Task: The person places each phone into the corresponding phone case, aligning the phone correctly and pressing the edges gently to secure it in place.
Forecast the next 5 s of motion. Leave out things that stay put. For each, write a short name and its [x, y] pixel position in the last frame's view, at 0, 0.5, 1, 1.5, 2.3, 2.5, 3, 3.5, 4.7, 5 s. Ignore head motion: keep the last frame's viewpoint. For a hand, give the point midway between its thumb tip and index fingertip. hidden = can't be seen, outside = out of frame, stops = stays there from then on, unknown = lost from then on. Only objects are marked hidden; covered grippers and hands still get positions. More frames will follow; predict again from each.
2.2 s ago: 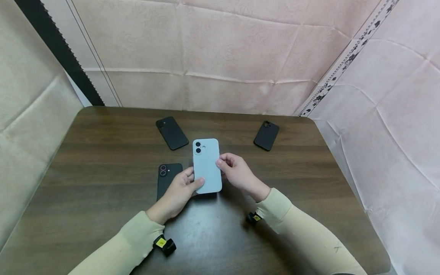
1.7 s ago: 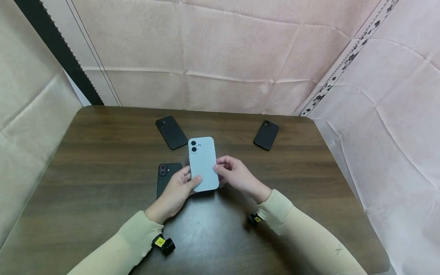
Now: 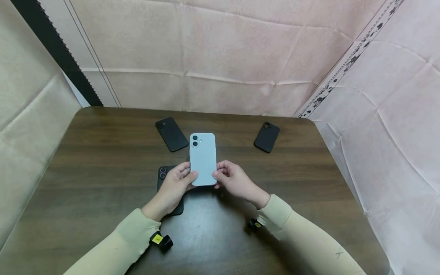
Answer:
phone in light blue case: [203, 159] [201, 157] [202, 157] [203, 158] [204, 160] [207, 162] [207, 162] [208, 164] [203, 170] [201, 176]
left hand: [195, 167] [194, 165] [194, 165] [195, 166] [200, 172] [202, 173] [202, 175] [201, 177] [194, 166] [190, 160]
right hand: [212, 173] [210, 178] [210, 179] [211, 180] [213, 175] [214, 171] [214, 171] [215, 173] [212, 178] [210, 182]

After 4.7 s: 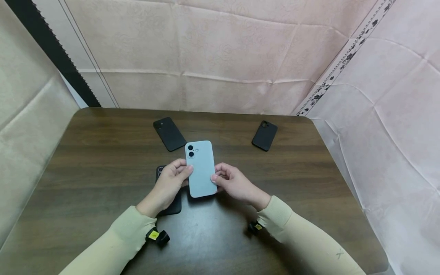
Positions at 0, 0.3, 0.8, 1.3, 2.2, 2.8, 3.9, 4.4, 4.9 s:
phone in light blue case: [201, 169] [198, 175] [198, 174] [197, 177] [199, 177] [203, 167] [205, 165] [206, 167] [206, 172]
left hand: [192, 165] [187, 159] [184, 158] [184, 157] [186, 156] [200, 169] [206, 183] [200, 174] [198, 174]

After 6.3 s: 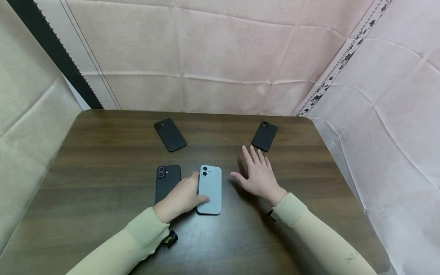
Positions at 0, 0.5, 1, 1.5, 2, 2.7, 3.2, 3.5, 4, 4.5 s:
left hand: [203, 187] [201, 185] [200, 187] [186, 151] [186, 137] [182, 144] [170, 135] [166, 138] [167, 141] [168, 142]

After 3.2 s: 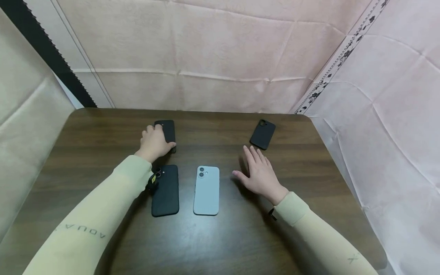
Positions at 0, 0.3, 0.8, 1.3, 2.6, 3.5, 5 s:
black phone: [165, 136] [165, 136] [170, 135] [170, 134] [189, 144] [203, 165] [202, 176]
left hand: [166, 134] [163, 137] [164, 141] [164, 141] [180, 148] [194, 171] [198, 170]

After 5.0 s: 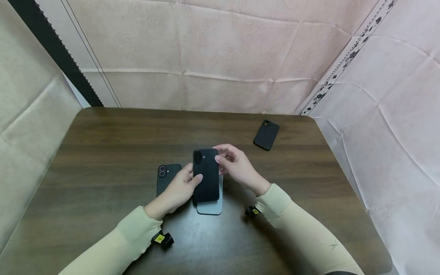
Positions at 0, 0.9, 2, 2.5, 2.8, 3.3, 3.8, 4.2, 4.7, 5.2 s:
black phone: [206, 175] [202, 179] [201, 182] [201, 181] [202, 181] [202, 180] [200, 178] [197, 177] stops
left hand: [202, 169] [195, 171] [195, 175] [194, 173] [196, 174] [197, 173] [195, 171] [193, 171] [192, 169] [191, 167]
right hand: [213, 154] [252, 130] [265, 140] [265, 142] [266, 143] [267, 142] [265, 142] [265, 140] [265, 138] [269, 136]

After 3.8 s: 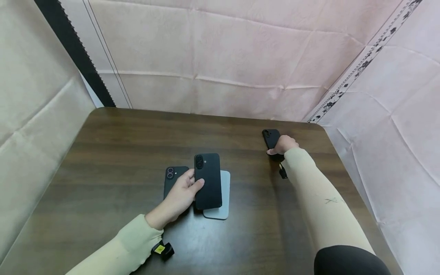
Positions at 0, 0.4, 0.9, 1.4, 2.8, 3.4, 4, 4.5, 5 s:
black phone case: [274, 143] [273, 141] [272, 142] [273, 143] [227, 169] [216, 176] [215, 177] [214, 177] [211, 180]
right hand: [273, 148] [273, 146] [273, 144] [277, 143] [232, 169] [222, 176] stops

